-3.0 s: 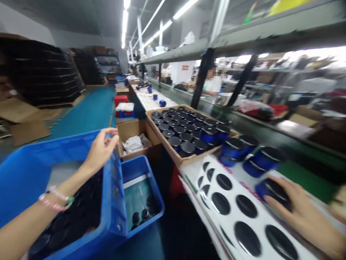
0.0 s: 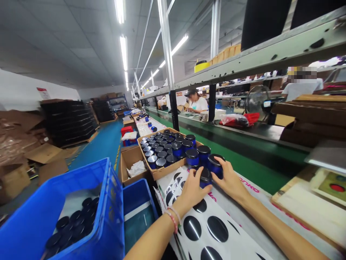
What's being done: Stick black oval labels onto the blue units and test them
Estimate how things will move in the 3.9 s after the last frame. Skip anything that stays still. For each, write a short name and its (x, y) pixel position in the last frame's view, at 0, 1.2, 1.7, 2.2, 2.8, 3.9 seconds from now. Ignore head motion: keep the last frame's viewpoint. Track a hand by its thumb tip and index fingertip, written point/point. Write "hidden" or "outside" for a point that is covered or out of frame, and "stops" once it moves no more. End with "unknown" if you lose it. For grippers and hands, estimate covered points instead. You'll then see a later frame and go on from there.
blue unit with black top: (204, 177) outside (34, 214) hidden hidden hidden
stack of blue units with black tops: (216, 165) hidden (65, 189) (78, 198) (78, 207) (81, 207)
left hand: (211, 186)/(204, 167) outside (38, 214)/(36, 210) (71, 206)/(69, 205) (75, 208)/(74, 207) (79, 204)/(78, 203)

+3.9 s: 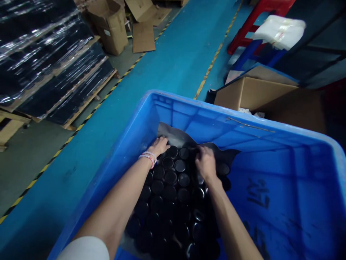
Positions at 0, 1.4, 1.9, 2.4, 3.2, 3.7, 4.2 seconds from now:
left hand: (170, 146)/(169, 140) (275, 187)/(258, 161) unknown

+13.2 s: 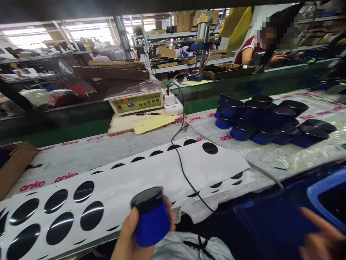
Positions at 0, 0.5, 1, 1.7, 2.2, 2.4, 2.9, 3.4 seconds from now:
blue unit with black top: (151, 216) (152, 217) (160, 216) (178, 189) (119, 145) (125, 146) stops
black charging cable: (184, 173) (175, 170) (175, 167) (179, 153) (177, 153) (176, 153) (174, 151) (224, 144)
yellow sticker sheet: (154, 123) (154, 123) (154, 123) (154, 123) (154, 123) (154, 123) (146, 112) (153, 101)
left hand: (136, 203)/(159, 190) (134, 202)/(159, 185) (184, 247)/(154, 184) (179, 207)/(194, 213) (129, 152)/(129, 133) (126, 148)/(128, 134) (146, 127)/(145, 123) (243, 114)/(235, 92)

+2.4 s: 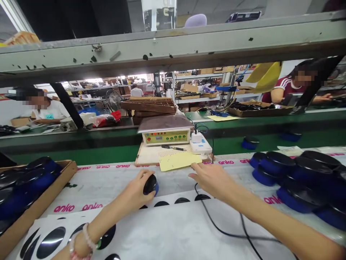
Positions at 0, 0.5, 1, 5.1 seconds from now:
blue unit with black top: (258, 160) (258, 160) (258, 160) (166, 173)
black charging cable: (205, 209) (202, 205) (284, 229) (211, 205)
yellow sticker sheet: (180, 160) (175, 152) stops
left hand: (152, 190)/(155, 173) (172, 166)/(169, 159) (299, 180)/(279, 147) (169, 176)/(162, 163)
right hand: (196, 175)/(199, 175) (182, 163)/(184, 163) (332, 232)/(311, 210) (295, 182)/(277, 195)

